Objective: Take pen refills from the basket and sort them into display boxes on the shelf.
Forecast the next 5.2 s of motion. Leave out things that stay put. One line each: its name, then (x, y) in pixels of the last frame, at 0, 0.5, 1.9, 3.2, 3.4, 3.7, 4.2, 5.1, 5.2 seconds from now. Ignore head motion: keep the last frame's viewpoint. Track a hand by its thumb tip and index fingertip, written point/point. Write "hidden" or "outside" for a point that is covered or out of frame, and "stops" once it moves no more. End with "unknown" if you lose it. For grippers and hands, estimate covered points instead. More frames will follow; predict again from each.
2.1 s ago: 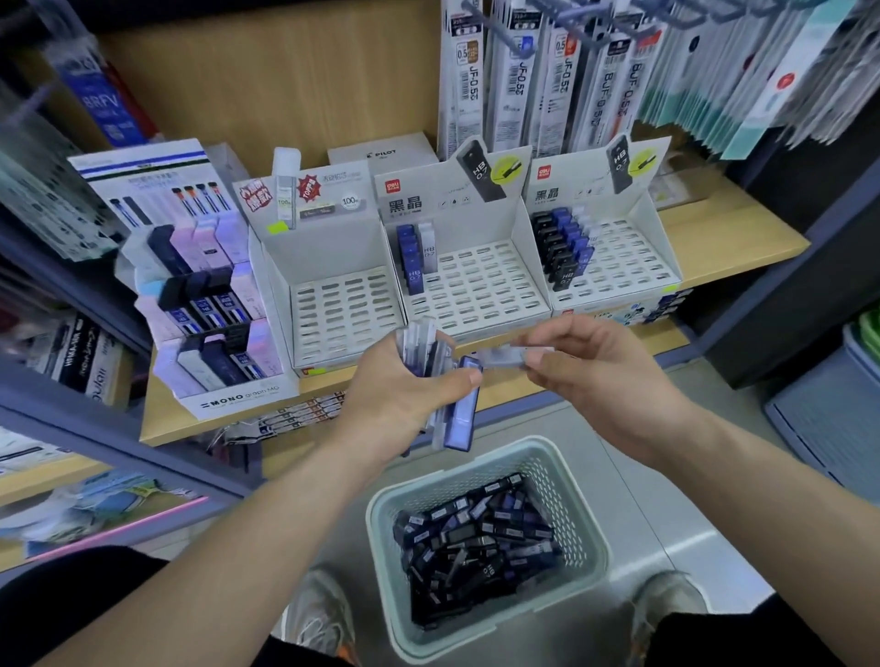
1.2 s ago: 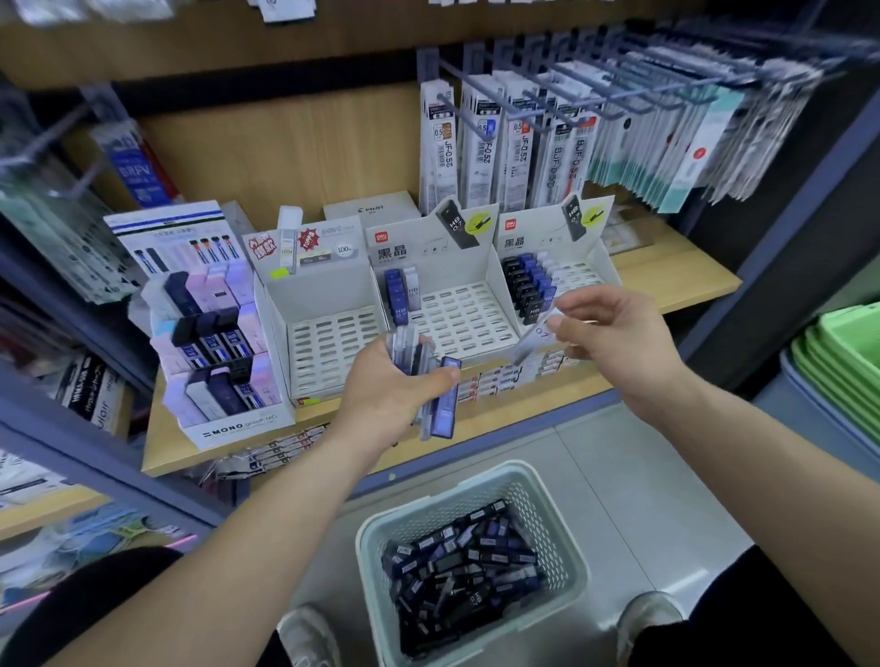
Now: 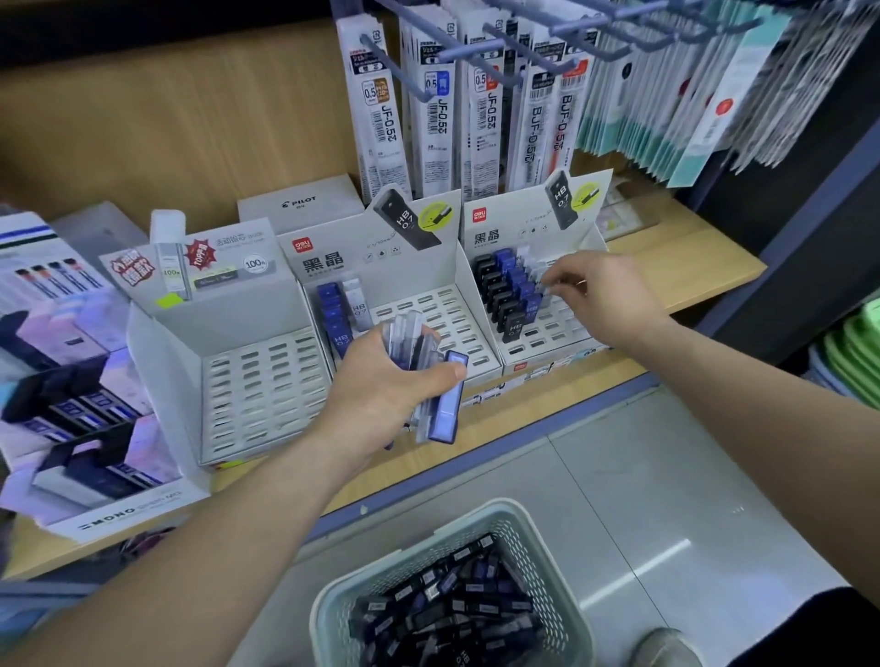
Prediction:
bunch of mostly clear refill cases: (410, 353) (404, 341) (414, 357) (406, 345) (402, 339) (403, 337) (426, 348) (435, 357) (435, 358)
blue refill case: (448, 399) (449, 372) (539, 310) (538, 319) stops
clear refill case: hidden hidden hidden (440, 393) (450, 364) (498, 337) (492, 341) (561, 299) (559, 299)
left hand: (462, 362)/(436, 341) (454, 341)/(436, 327) (464, 364)/(439, 341) (467, 346)/(440, 329) (467, 344)/(434, 330) (454, 351)/(430, 332) (479, 366)/(453, 343) (472, 380)/(461, 359) (474, 380)/(459, 359)
right hand: (559, 283)/(546, 280) (450, 377)/(447, 321) (556, 297)/(553, 289) (446, 384)/(458, 349) (458, 365)/(463, 346) (486, 324)/(470, 309) (496, 328)/(485, 325) (576, 290)/(574, 283) (573, 287)/(568, 282)

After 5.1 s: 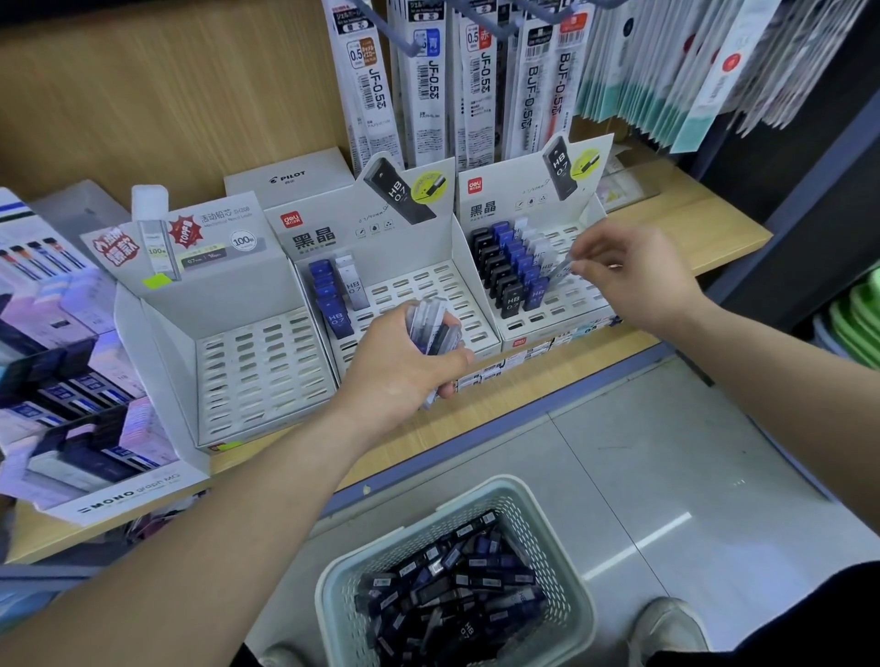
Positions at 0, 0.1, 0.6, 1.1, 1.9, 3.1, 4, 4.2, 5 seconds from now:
bunch of mostly clear refill cases: (432, 333) (431, 333) (431, 334) (429, 330) (401, 316) (416, 338) (432, 334) stops
clear refill case: hidden hidden hidden (446, 333) (478, 311) (563, 283) hidden hidden hidden
black refill case: hidden hidden hidden hidden hidden (428, 370) (441, 373) (453, 360) (492, 313)
left hand: (470, 355)/(458, 334) (472, 355)/(456, 334) (476, 355)/(457, 335) (484, 353)/(461, 334) (451, 320)/(433, 312) (460, 341)/(450, 338) (484, 353)/(464, 330) (487, 342)/(468, 330) (483, 351)/(459, 337)
right hand: (576, 261)/(574, 255) (573, 259)/(567, 253) (561, 264)/(553, 259) (462, 326)/(456, 325) (505, 328)/(506, 309) (580, 266)/(567, 258) (467, 335)/(459, 333) (477, 329)/(469, 326) (513, 296)/(505, 277)

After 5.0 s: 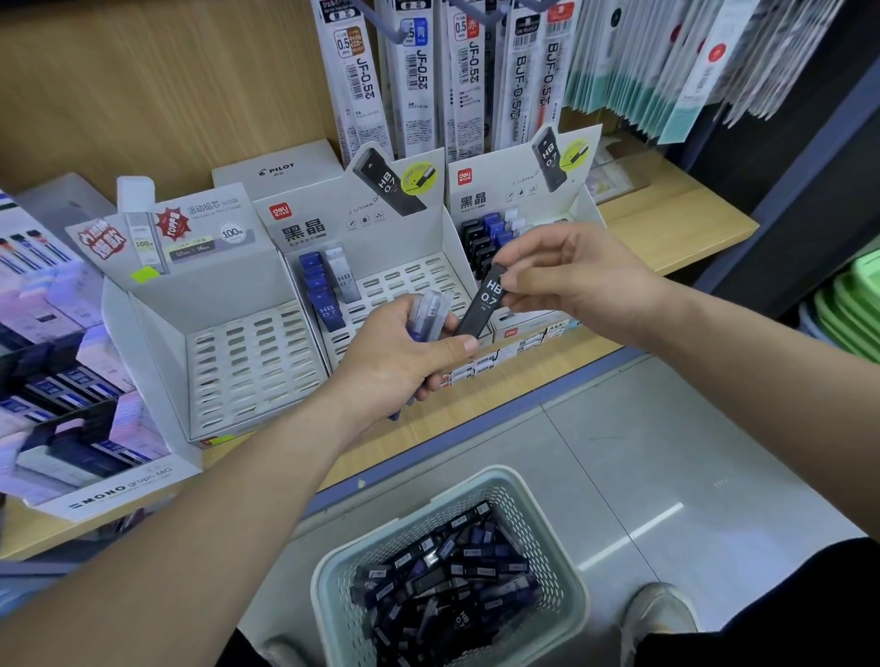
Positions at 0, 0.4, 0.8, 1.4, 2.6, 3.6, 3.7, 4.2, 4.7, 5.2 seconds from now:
bunch of mostly clear refill cases: (426, 323) (420, 328) (419, 325) (427, 329) (397, 329) (271, 365) (273, 365) (276, 364) (291, 359) (306, 349)
black refill case: (483, 303) (524, 274) (517, 295) hidden hidden hidden hidden hidden hidden hidden
clear refill case: hidden hidden hidden (438, 326) (448, 283) (352, 283) (349, 281) (339, 292) stops
clear refill case: hidden hidden hidden hidden hidden hidden hidden hidden (302, 347) (338, 313)
left hand: (474, 340)/(451, 327) (453, 342)/(445, 334) (455, 340)/(444, 335) (468, 350)/(452, 347) (429, 322)/(432, 335) (294, 382)/(293, 377) (297, 382)/(298, 376) (301, 381)/(302, 375) (329, 368)/(322, 363) (344, 350)/(338, 355)
right hand: (503, 286)/(495, 267) (539, 260)/(534, 249) (538, 281)/(525, 274) (457, 293)/(451, 295) (460, 260)/(458, 248) (358, 259)/(352, 250) (356, 260)/(351, 250) (344, 279)/(333, 274) (289, 332)/(301, 327) (342, 288)/(340, 277)

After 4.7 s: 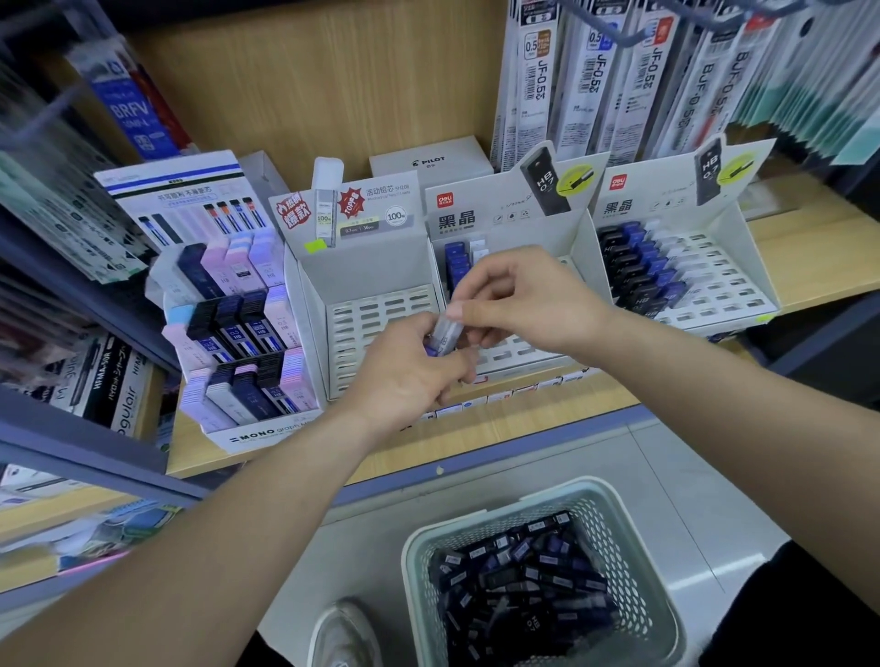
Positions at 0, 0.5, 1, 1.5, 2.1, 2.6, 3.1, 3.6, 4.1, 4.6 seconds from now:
bunch of mostly clear refill cases: (440, 338) (457, 331) (442, 338) (438, 339) (453, 343) hidden hidden hidden hidden hidden
clear refill case: (448, 329) (487, 302) (520, 266) (494, 291) stops
clear refill case: hidden (460, 326) (444, 334) (440, 335) (459, 336) (531, 312) (688, 289) (713, 301) (691, 300) (694, 303)
blue refill case: hidden hidden (431, 349) (427, 351) (444, 352) (477, 337) (556, 346) (584, 347) (571, 340) (552, 329)
left hand: (474, 353)/(467, 346) (492, 337)/(485, 341) (464, 349)/(467, 354) (458, 352)/(461, 352) (481, 349)/(480, 350) (527, 319)/(526, 324) (585, 355)/(608, 339) (613, 337)/(639, 350) (600, 325)/(629, 338) (573, 267)/(610, 270)
right hand: (450, 312)/(456, 310) (502, 278)/(500, 267) (539, 240)/(537, 231) (507, 272)/(503, 268) (459, 315)/(462, 309) (553, 294)/(554, 293) (716, 272)/(723, 248) (747, 287)/(741, 278) (706, 294)/(695, 284) (544, 362)/(557, 343)

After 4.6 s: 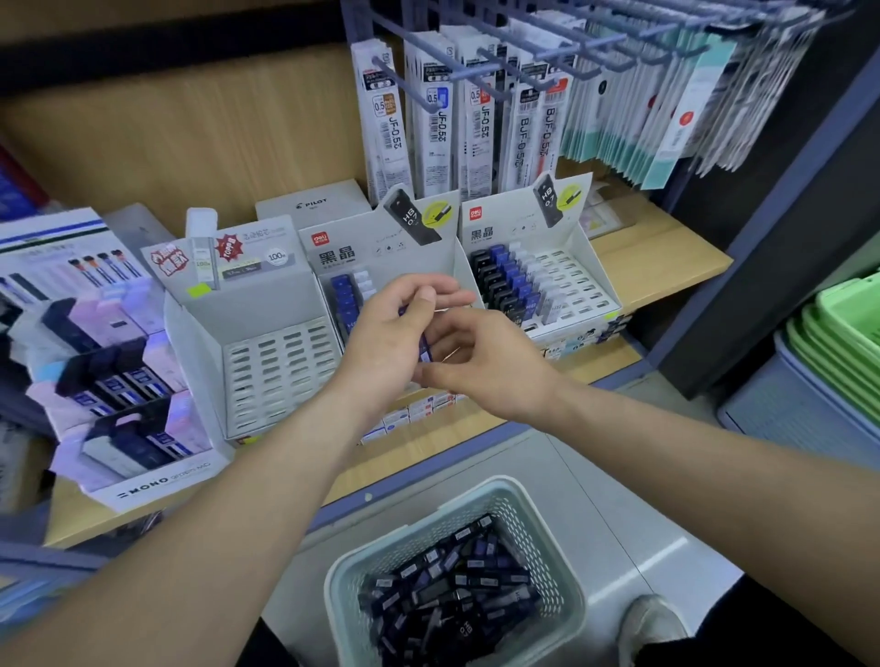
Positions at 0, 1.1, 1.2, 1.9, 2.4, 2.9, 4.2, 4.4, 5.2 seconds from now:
blue refill case: (421, 344) (551, 296) (542, 301) (533, 314) stops
pale green plastic basket: (455, 580) (455, 580) (455, 580) (455, 580) (455, 580) (451, 601) (446, 590) stops
left hand: (426, 289)/(455, 289) (471, 358)/(470, 345) (469, 361)/(469, 347) (462, 370)/(461, 357) (440, 481)/(439, 466) (469, 608)/(452, 551) (516, 586)/(477, 535) (514, 585)/(483, 537) (522, 576)/(483, 539)
right hand: (411, 373)/(422, 355) (552, 285)/(555, 273) (543, 299)/(544, 288) (535, 310)/(529, 301) (534, 418)/(537, 400) (536, 545)/(543, 533) (534, 529)/(543, 535) stops

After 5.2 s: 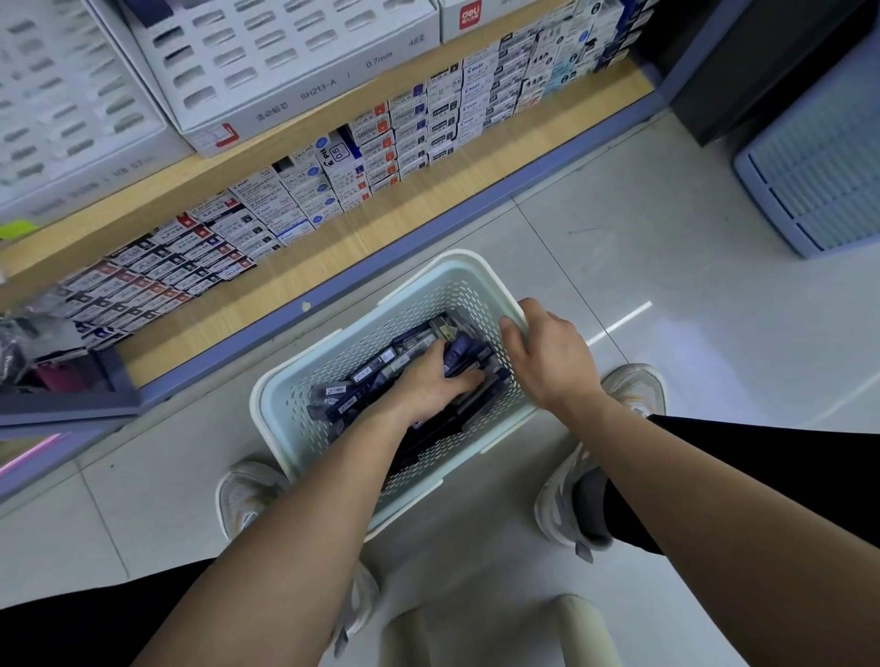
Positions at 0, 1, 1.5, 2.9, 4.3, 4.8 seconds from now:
pale green plastic basket: (403, 391) (414, 372) stops
bunch of dark blue refill cases: (462, 358) (399, 385) (401, 406) (391, 362) (144, 10) outside
black refill case: hidden hidden hidden (454, 376) (563, 82) outside
left hand: (491, 367)/(447, 334) (449, 366)/(430, 339) (447, 402)/(418, 367) (433, 356)/(407, 345) (301, 48)/(209, 16) outside
right hand: (507, 317)/(517, 326) (439, 322)/(429, 349) (415, 384)/(428, 389) (465, 316)/(453, 321) (550, 42)/(503, 75) outside

